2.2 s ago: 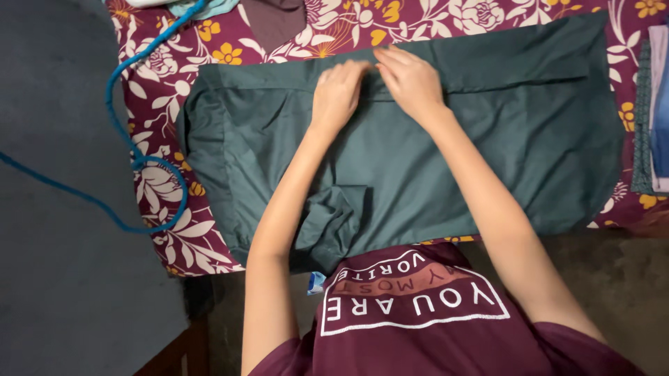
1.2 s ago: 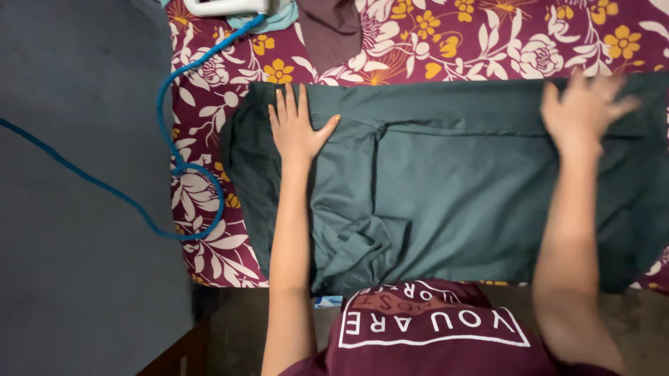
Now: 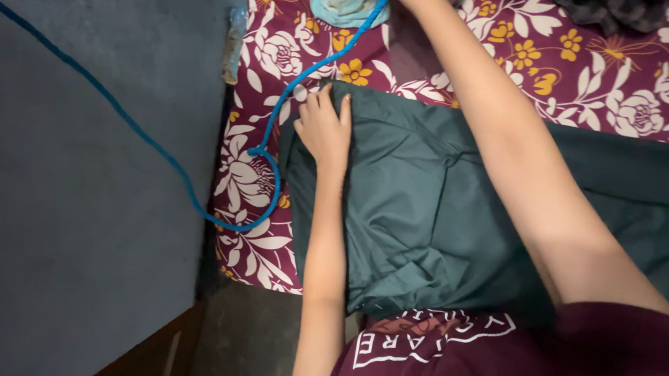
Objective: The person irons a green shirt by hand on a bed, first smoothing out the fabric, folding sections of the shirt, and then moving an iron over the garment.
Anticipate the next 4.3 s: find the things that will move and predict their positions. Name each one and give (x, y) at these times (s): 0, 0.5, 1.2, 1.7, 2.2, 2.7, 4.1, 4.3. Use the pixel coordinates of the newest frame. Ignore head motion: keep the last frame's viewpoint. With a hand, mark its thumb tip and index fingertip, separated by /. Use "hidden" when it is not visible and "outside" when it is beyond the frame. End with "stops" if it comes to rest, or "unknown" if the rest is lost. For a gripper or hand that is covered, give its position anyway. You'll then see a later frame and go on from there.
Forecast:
white clothes iron: (382, 12) (513, 63) (462, 149) (470, 157) (460, 156) (468, 186) (471, 159) (474, 178)
blue power cord: (268, 169) (323, 192) (311, 290) (316, 293) (316, 294) (315, 299) (368, 277) (370, 279)
left hand: (346, 99)/(327, 87) (336, 103)/(325, 87) (401, 273)/(419, 246) (376, 122)/(371, 95) (372, 120)/(369, 95) (372, 124)/(369, 99) (391, 123)/(378, 96) (396, 125)/(378, 97)

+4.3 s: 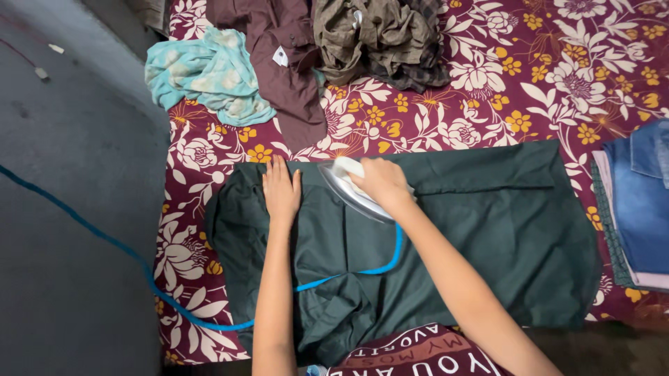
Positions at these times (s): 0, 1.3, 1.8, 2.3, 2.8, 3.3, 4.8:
white clothes iron: (359, 188) (379, 192) (431, 153) (421, 175) (421, 174) (420, 174) (399, 180)
blue power cord: (299, 288) (271, 289) (281, 285) (288, 294) (271, 294) (271, 294) (306, 263)
left hand: (297, 171)/(278, 156) (315, 171)/(306, 153) (358, 163)/(349, 142) (358, 181)/(354, 176) (350, 192)/(351, 189) (350, 192)/(349, 191) (317, 183)/(305, 163)
right hand: (349, 172)/(364, 168) (373, 181)/(388, 177) (426, 153)/(437, 144) (410, 171)/(427, 164) (409, 169)/(425, 160) (409, 169)/(425, 161) (385, 170)/(406, 164)

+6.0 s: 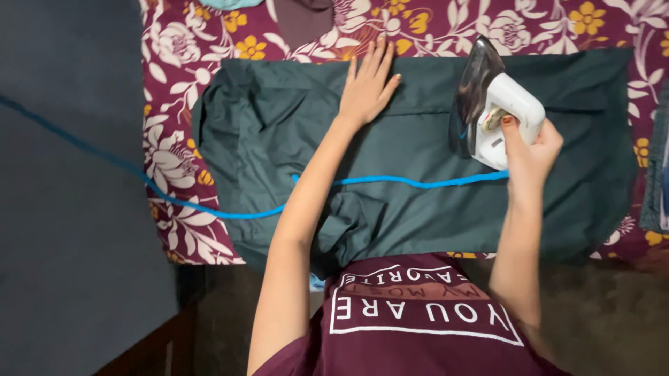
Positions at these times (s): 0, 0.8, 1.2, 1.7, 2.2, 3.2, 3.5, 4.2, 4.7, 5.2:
white clothes iron: (493, 110) outside outside (245, 14) stops
blue power cord: (293, 183) (285, 157) (233, 123) (95, 40) (134, 40) stops
left hand: (398, 79)/(390, 44) (263, 188)/(241, 170) (198, 148)/(193, 147) (11, 5)/(25, 15) (295, 139)/(295, 111) (307, 111)/(293, 100) (308, 112)/(295, 100) (304, 115)/(292, 105) (305, 113)/(294, 105) (302, 104)/(292, 101)
right hand: (507, 117)/(510, 113) (244, 0)/outside (244, 37)/(226, 16) (333, 227)/(317, 204) (400, 165)/(392, 163) (339, 238)/(332, 207) (437, 170)/(431, 160) (577, 154)/(583, 121) (609, 192)/(586, 193) (554, 154)/(604, 147)

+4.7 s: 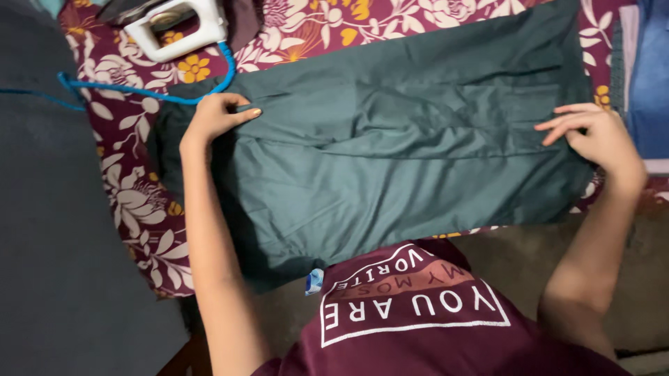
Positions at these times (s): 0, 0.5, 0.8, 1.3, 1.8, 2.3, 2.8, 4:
blue power cord: (66, 81) (66, 81) (66, 81) (66, 81) (66, 81) (66, 81) (66, 81) (81, 67)
left hand: (257, 116)/(245, 110) (251, 107)/(242, 107) (234, 101)/(225, 100) (241, 87)/(225, 88) (241, 81)/(223, 84) (228, 70)/(211, 71) (193, 109)/(149, 112) (63, 64)/(52, 47)
right hand: (574, 127)/(551, 133) (516, 100)/(563, 81) (579, 82)/(594, 68) (558, 21)/(571, 3) (333, 140)/(319, 126) (361, 151)/(355, 152) (394, 75)/(386, 51) (358, 94)/(352, 59)

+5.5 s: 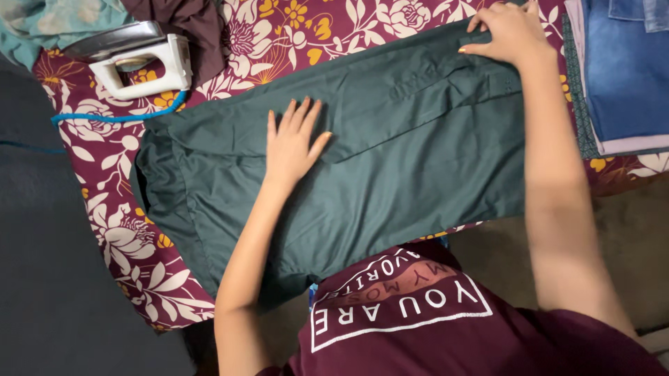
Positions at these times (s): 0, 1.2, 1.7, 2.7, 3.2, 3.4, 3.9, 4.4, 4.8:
dark green shirt: (350, 151) (376, 161) stops
white clothes iron: (136, 61) (136, 61) (136, 61) (136, 61) (128, 60) (127, 51) (206, 91) (294, 138) (303, 149)
blue power cord: (59, 119) (59, 119) (59, 119) (59, 119) (59, 119) (51, 128) (99, 133) (161, 126) (189, 209)
left hand: (323, 132)/(311, 101) (239, 133)/(220, 106) (213, 133)/(193, 112) (212, 132)/(189, 112) (213, 128)/(193, 114) (213, 127)/(190, 107) (191, 151)/(194, 147) (191, 152)/(185, 144) (192, 217)/(180, 210)
right hand: (464, 53)/(477, 32) (323, 129)/(318, 92) (295, 145)/(286, 107) (254, 158)/(241, 134) (145, 95)/(128, 79) (131, 71)/(134, 60) (218, 96)/(233, 79) (282, 134)/(295, 117) (291, 144)/(304, 127)

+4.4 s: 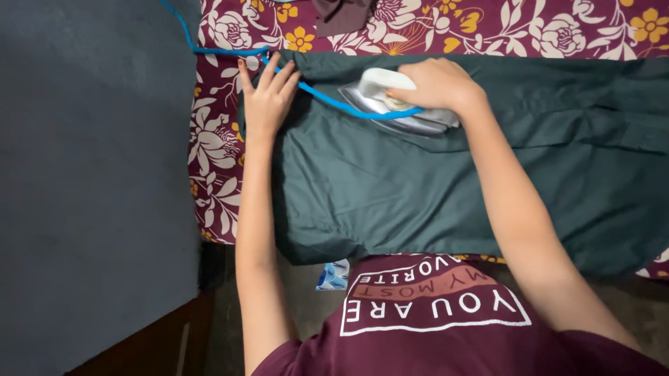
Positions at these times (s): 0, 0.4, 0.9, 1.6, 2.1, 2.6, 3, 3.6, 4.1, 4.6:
white clothes iron: (397, 104) (400, 119) (395, 115) (399, 131) (402, 132) (396, 128) (387, 111) (389, 115) (399, 132) (399, 131)
blue power cord: (266, 54) (259, 139) (245, 148) (247, 157) (249, 159) stops
left hand: (295, 83)/(295, 73) (278, 140)/(269, 130) (323, 93)/(322, 67) (317, 96)/(313, 69) stops
right hand: (391, 96)/(405, 85) (394, 108)/(409, 98) (389, 107)/(406, 99) (393, 123)/(413, 114) (396, 127)/(415, 117) (391, 122)/(411, 114) (378, 103)/(397, 95) (380, 105)/(400, 98) (392, 125)/(411, 117) (394, 123)/(414, 117)

